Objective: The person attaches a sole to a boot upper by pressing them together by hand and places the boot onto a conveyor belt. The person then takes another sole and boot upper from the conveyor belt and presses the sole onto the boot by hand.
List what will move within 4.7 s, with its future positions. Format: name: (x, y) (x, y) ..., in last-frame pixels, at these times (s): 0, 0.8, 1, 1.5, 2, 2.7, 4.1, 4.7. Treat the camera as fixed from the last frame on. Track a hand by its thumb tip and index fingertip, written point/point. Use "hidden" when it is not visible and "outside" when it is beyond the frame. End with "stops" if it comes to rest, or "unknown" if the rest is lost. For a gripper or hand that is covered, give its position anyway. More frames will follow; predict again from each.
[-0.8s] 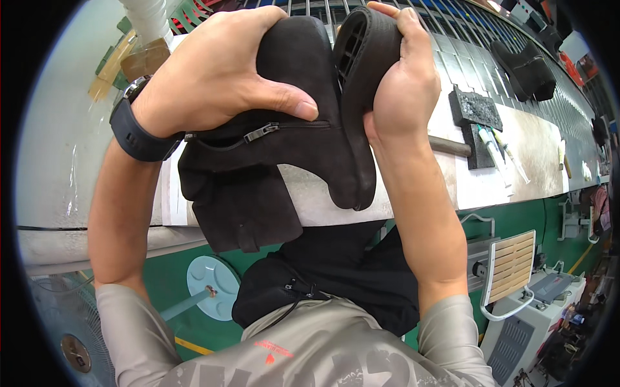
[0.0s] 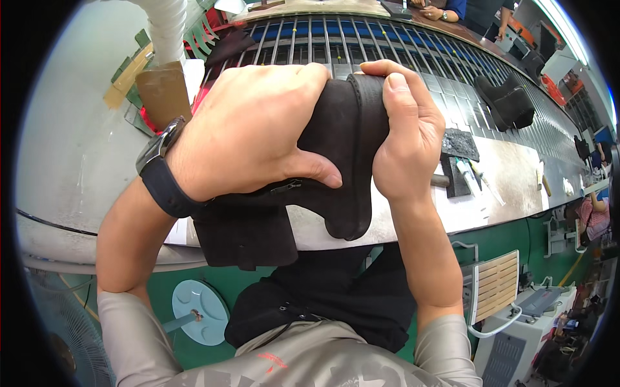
black suede boot upper: (305, 164) (336, 253) (327, 257) (314, 257) (280, 172) (265, 178) (268, 177) (254, 166)
black rubber boot sole: (368, 145) (405, 254) (388, 268) (372, 258) (319, 197) (306, 212) (307, 190) (295, 199)
left hand: (321, 171)/(317, 78) (320, 285)/(342, 208) (325, 295)/(330, 234) (309, 285)/(319, 250) (257, 224)/(273, 193) (311, 239)/(273, 189) (285, 233)/(266, 200) (296, 239)/(264, 191)
right hand: (393, 70)/(364, 67) (432, 282)/(422, 173) (405, 286)/(403, 251) (384, 298)/(393, 289) (325, 248)/(313, 213) (315, 214)/(297, 199) (328, 199)/(324, 146) (299, 184)/(314, 150)

